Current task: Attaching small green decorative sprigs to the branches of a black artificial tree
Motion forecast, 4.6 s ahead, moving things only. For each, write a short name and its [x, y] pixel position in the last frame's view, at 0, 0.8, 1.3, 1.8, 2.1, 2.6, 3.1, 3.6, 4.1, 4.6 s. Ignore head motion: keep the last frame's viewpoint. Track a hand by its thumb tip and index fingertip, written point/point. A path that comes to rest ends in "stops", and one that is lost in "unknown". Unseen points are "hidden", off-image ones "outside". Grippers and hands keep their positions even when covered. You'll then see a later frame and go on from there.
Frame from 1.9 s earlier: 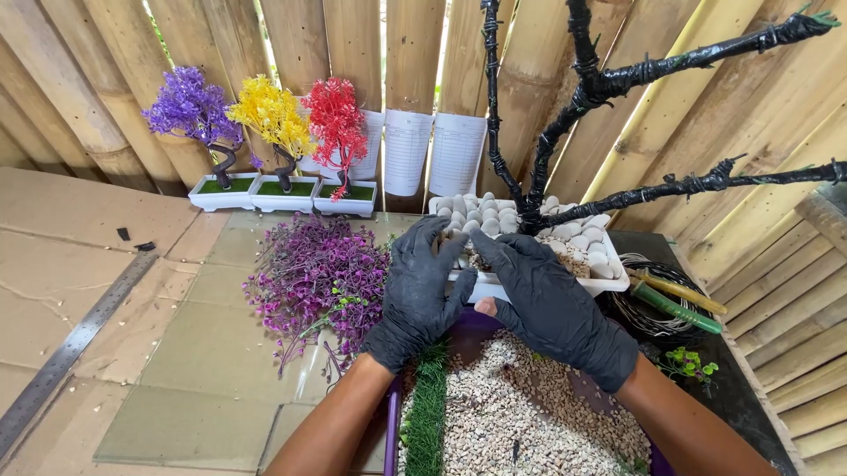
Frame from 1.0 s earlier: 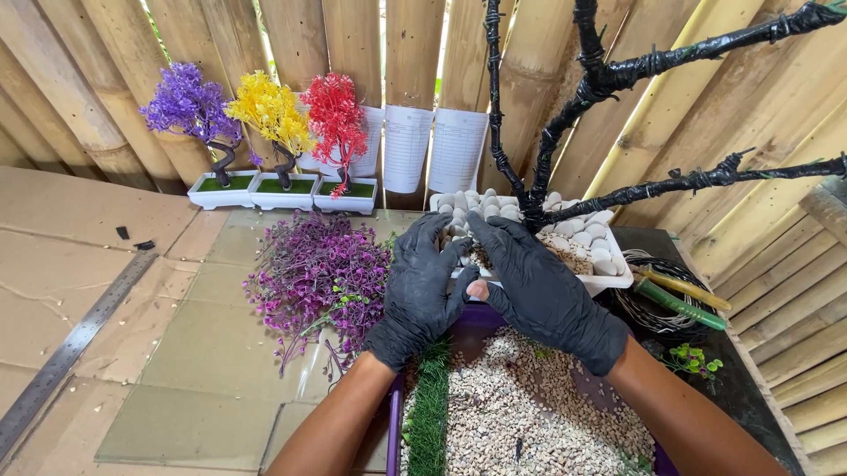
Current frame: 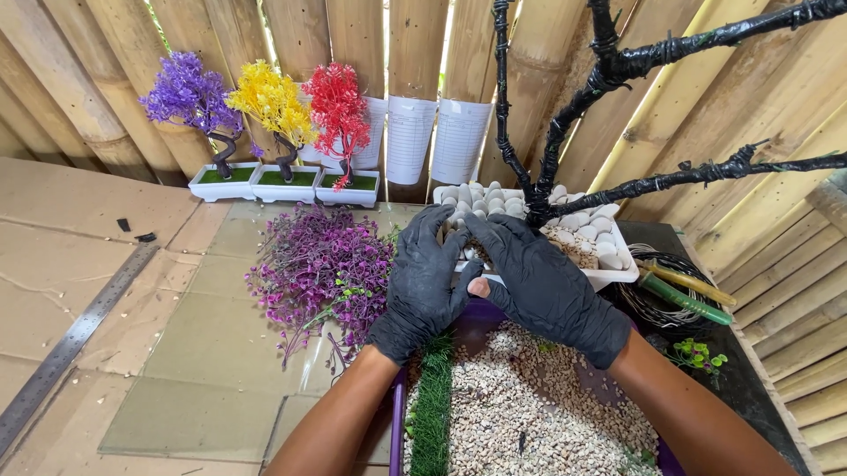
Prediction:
left hand: [485, 260]/[470, 223] [481, 259]/[484, 228] [482, 265]/[486, 231] [497, 283]/[493, 238] [497, 277]/[492, 237] [494, 276]/[487, 231] [491, 275]/[477, 231] [490, 268]/[488, 240] [492, 269]/[494, 242] [488, 273]/[486, 246]
right hand: [462, 273]/[471, 222] [478, 319]/[492, 235] [490, 302]/[487, 237] [485, 312]/[494, 234] [488, 303]/[492, 229] [478, 292]/[495, 223] [470, 283]/[487, 216] [487, 318]/[505, 236] [494, 317]/[499, 248] [500, 446]/[494, 375]

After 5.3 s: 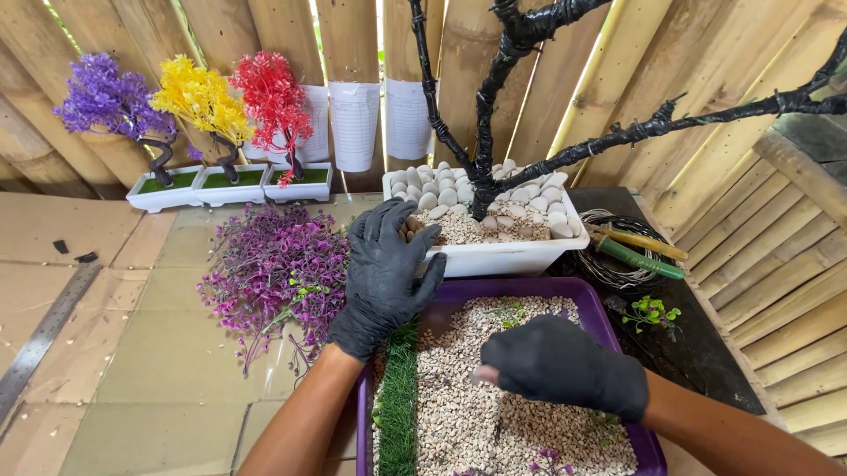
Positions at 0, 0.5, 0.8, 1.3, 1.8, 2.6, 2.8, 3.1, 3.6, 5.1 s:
left hand: [439, 255]/[434, 227] [442, 251]/[436, 224] [444, 253]/[436, 224] [452, 263]/[437, 214] [477, 255]/[482, 220] [459, 245]/[483, 221] [460, 251]/[478, 222] [470, 261]/[469, 224] [448, 245]/[434, 211] [451, 258]/[437, 219]
right hand: [478, 376]/[502, 372] [471, 225]/[492, 225] [475, 222]/[491, 220] [478, 219]/[491, 215] [534, 289]/[530, 270] [526, 332]/[531, 306] [491, 367]/[476, 339] [465, 361]/[447, 316] [462, 364]/[477, 352] [555, 187]/[564, 167]

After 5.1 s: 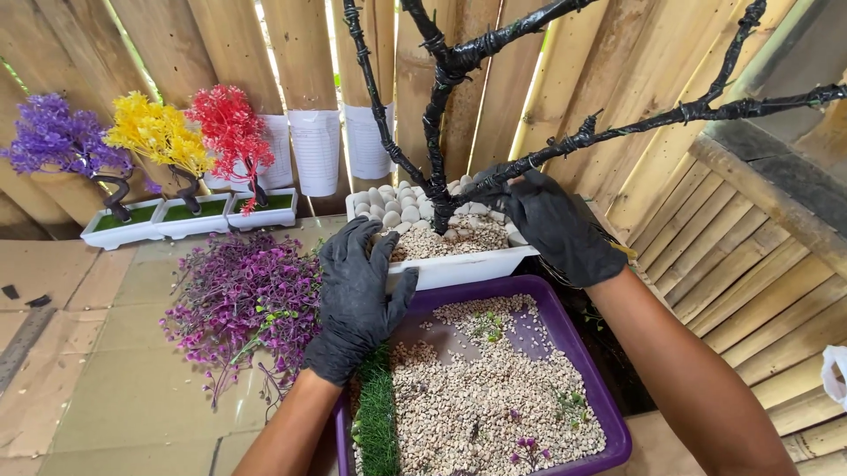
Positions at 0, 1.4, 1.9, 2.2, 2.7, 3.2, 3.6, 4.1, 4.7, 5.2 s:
left hand: [413, 271]/[397, 234] [413, 267]/[412, 239] stops
right hand: [508, 198]/[515, 179] [531, 284]/[513, 320] [523, 272]/[504, 303] [530, 215]/[532, 255] [508, 140]/[470, 168] [503, 152]/[476, 161] [492, 189]/[475, 179] [483, 229]/[490, 197] [454, 292]/[459, 232] [448, 289]/[452, 224]

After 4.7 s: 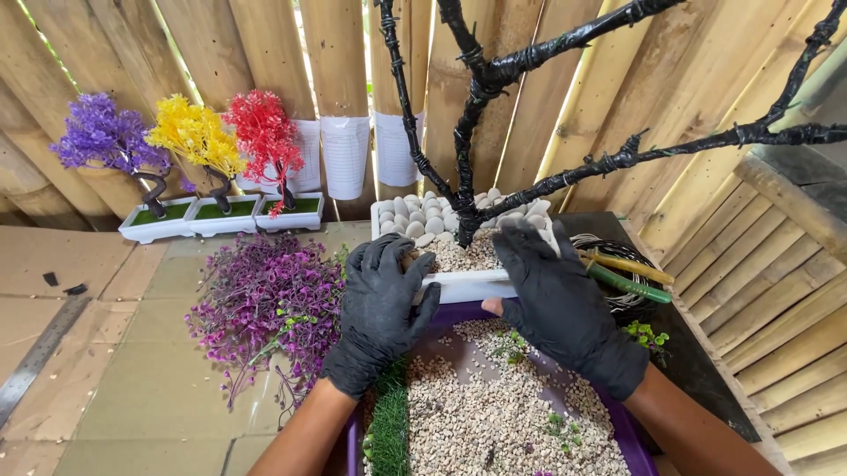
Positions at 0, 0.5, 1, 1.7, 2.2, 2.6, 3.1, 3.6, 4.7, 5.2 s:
right hand: [477, 308]/[485, 246] [471, 305]/[479, 237] [468, 298]/[475, 234] [494, 301]/[499, 237] [500, 300]/[510, 233] [483, 302]/[481, 242] [482, 305]/[482, 244] [469, 299]/[479, 232] [489, 302]/[492, 230] [471, 475]/[446, 387]

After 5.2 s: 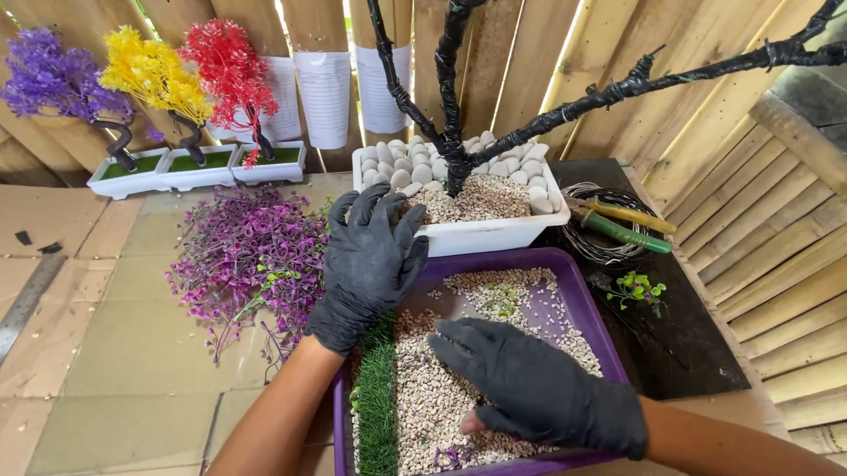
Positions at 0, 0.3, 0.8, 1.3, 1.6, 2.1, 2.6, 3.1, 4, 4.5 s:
left hand: [423, 240]/[419, 208] [421, 241]/[420, 211] [422, 241]/[418, 210] [424, 237]/[422, 202] [426, 238]/[423, 202] [427, 239]/[420, 202] [425, 240]/[417, 201] [426, 234]/[397, 189] [422, 237]/[403, 196] [423, 238]/[419, 200]
right hand: [458, 430]/[434, 344] [448, 438]/[438, 374] [475, 409]/[477, 383] [508, 279]/[479, 297] [502, 275]/[498, 319] [479, 303]/[477, 307] [456, 273]/[475, 270] [404, 191]/[419, 198] [402, 184]/[424, 191] [467, 185]/[466, 170]

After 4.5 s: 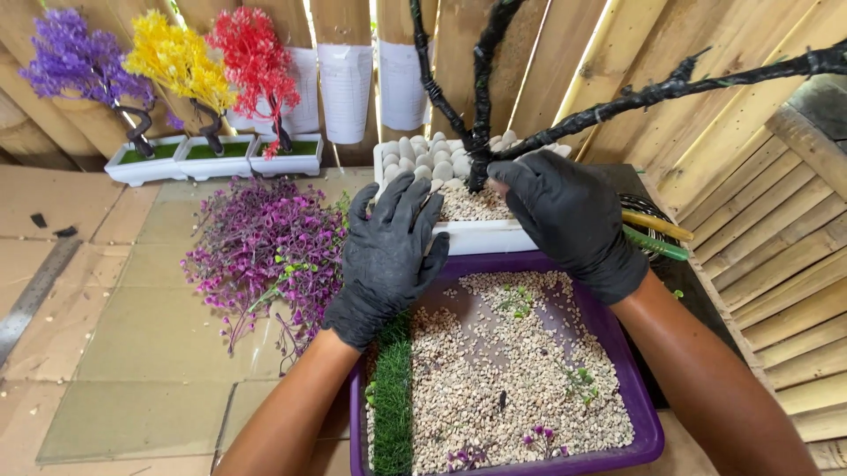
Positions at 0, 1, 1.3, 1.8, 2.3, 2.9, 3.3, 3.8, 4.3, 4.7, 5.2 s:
left hand: [446, 234]/[445, 196] [479, 237]/[478, 185] [494, 262]/[488, 201] [506, 264]/[508, 206] [504, 247]/[492, 180] [487, 243]/[484, 186] [487, 248]/[495, 188] [495, 248]/[496, 186] [499, 241]/[502, 185] [484, 237]/[489, 187] [496, 235]/[505, 184]
right hand: [496, 183]/[495, 167] [495, 237]/[494, 208] [501, 238]/[502, 196] [512, 235]/[512, 192] [503, 251]/[496, 202] [490, 254]/[484, 200] [488, 257]/[479, 203] [505, 246]/[506, 183] [486, 259]/[490, 190] [487, 248]/[490, 189] [481, 242]/[488, 184]

